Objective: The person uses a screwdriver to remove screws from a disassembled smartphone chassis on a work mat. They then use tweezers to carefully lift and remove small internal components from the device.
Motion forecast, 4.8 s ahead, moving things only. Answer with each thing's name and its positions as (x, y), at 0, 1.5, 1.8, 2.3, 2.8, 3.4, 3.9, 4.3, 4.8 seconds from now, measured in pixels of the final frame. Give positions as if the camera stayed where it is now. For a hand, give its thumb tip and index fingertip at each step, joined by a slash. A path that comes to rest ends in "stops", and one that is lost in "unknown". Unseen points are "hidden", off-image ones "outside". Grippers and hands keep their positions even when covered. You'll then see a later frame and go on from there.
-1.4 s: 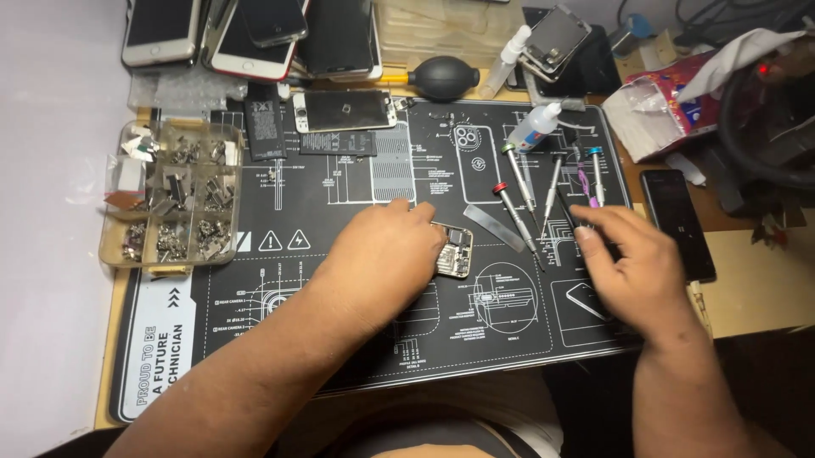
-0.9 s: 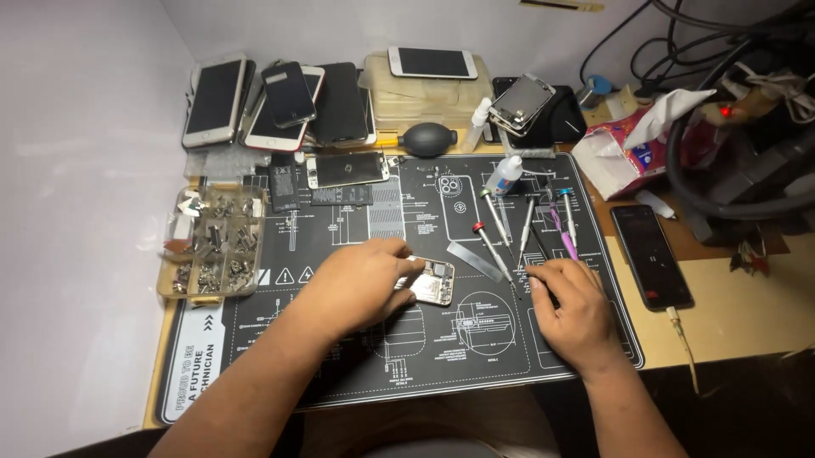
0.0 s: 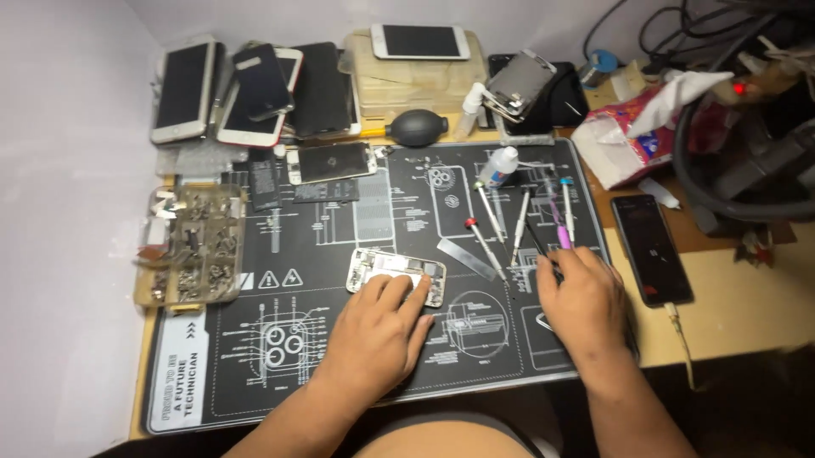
black tweezers: (544, 253) (475, 274) stops
right hand: (545, 261)/(552, 262) (439, 276)/(438, 265) stops

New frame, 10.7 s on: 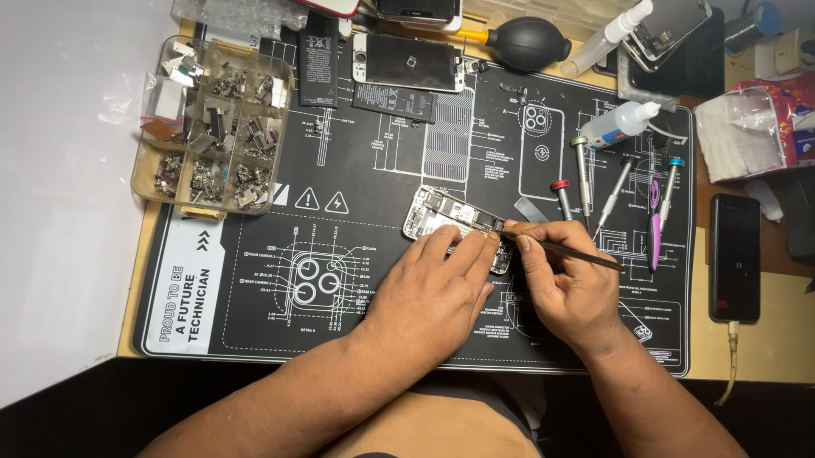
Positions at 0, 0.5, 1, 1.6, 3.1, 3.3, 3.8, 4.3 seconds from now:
black tweezers: (559, 248) (559, 249) (561, 248) (562, 246) (564, 252) (581, 241) (675, 265) (636, 227)
right hand: (529, 240)/(525, 235) (529, 241)/(528, 235) (529, 239)/(528, 235) (528, 239)/(527, 233) (528, 244)/(526, 239) (546, 233)/(544, 237) (632, 240)/(638, 235) (612, 252)/(616, 219)

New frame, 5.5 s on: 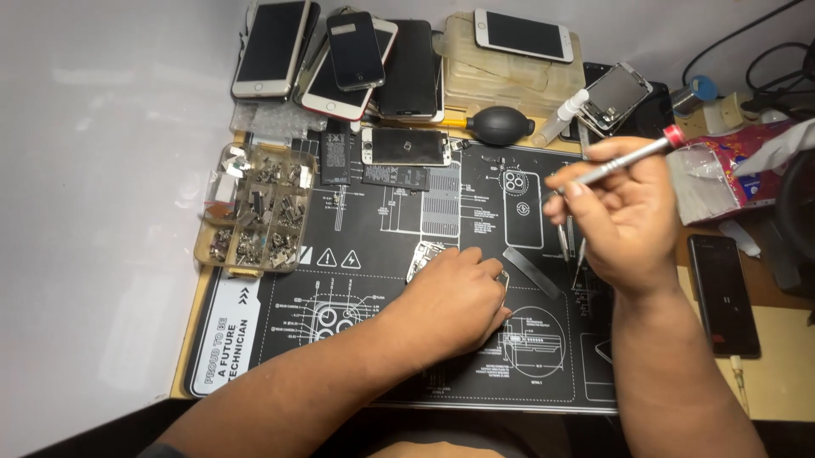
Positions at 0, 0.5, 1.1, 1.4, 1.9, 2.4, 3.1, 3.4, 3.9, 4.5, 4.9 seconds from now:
open silver smartphone chassis: (443, 258) (481, 277) (492, 280) (489, 277) (464, 276) (464, 276) (464, 276) (464, 276) (515, 282) (436, 278) (425, 278)
silver screwdriver with red cap: (614, 165) (573, 185) (598, 175) (590, 178) (569, 197) (540, 187) (558, 199) (557, 202) (613, 259) (543, 255) (543, 255)
left hand: (509, 314)/(484, 305) (484, 316)/(490, 284) (479, 306)/(492, 282) (477, 304)/(487, 279) (465, 277)/(476, 258) (475, 256)/(484, 249) (480, 297)/(492, 267) (481, 311)/(497, 265) (495, 298)/(517, 249) (413, 302)/(422, 269) (406, 312)/(415, 261)
right hand: (571, 186)/(594, 157) (548, 186)/(547, 175) (580, 173)/(579, 159) (572, 176)/(570, 164) (547, 193)/(547, 181) (531, 189)/(529, 176) (545, 202)/(543, 191) (547, 218)/(567, 223) (607, 273)/(635, 282) (643, 262)/(679, 290) (609, 270)/(616, 250)

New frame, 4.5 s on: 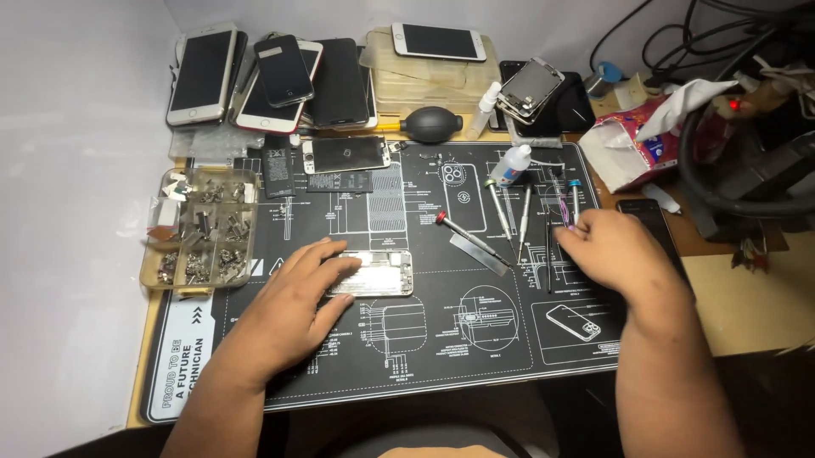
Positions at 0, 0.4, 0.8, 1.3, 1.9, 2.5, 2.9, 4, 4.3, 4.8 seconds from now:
black tweezers: (550, 252) (528, 253) (504, 254) (498, 223) (505, 227) (509, 226) (506, 230) (507, 221) (505, 223) (497, 225)
left hand: (349, 298)/(356, 266) (341, 307)/(345, 258) (261, 295)/(254, 318) (162, 289)/(177, 250) (174, 292)/(194, 292) (176, 280)/(200, 268) (188, 254)/(194, 258) (378, 233)/(381, 233) (366, 228)/(373, 221) (368, 221)/(373, 227)
right hand: (560, 232)/(592, 252) (537, 246)/(543, 227) (507, 252)/(499, 236) (483, 226)/(481, 211) (485, 227)/(483, 214) (487, 231)/(485, 219) (486, 234)/(483, 220) (489, 223)/(485, 213) (485, 227)/(482, 214) (476, 231)/(473, 219)

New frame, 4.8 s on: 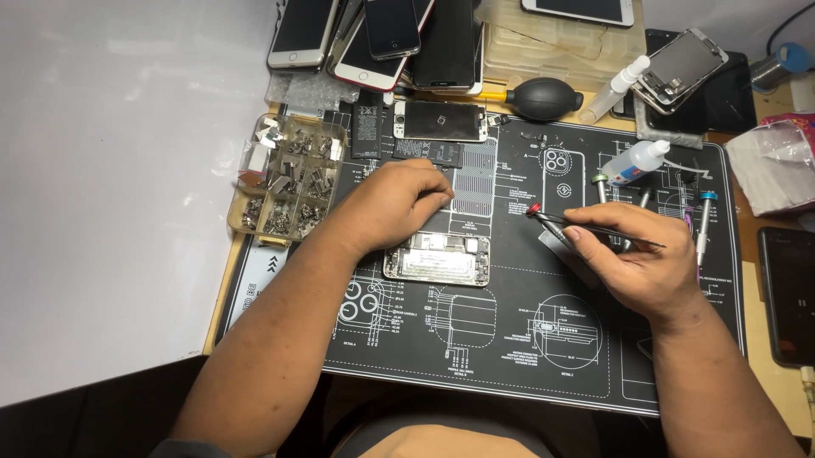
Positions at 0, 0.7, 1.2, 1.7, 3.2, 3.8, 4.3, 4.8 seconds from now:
black tweezers: (599, 229) (586, 235) (589, 233) (593, 232) (504, 214) (535, 201) (519, 200) (548, 199)
left hand: (446, 196)/(449, 203) (432, 208)/(451, 206) (422, 203)/(449, 204) (418, 187)/(433, 173) (424, 205)/(434, 191) (446, 205)/(451, 187) (459, 196)/(460, 190) (446, 192)/(454, 189)
right hand: (570, 230)/(569, 216) (561, 237)/(558, 221) (563, 234)/(563, 220) (560, 232)/(559, 217) (486, 215)/(482, 205) (513, 201)/(512, 195) (496, 201)/(495, 192) (524, 197)/(523, 188)

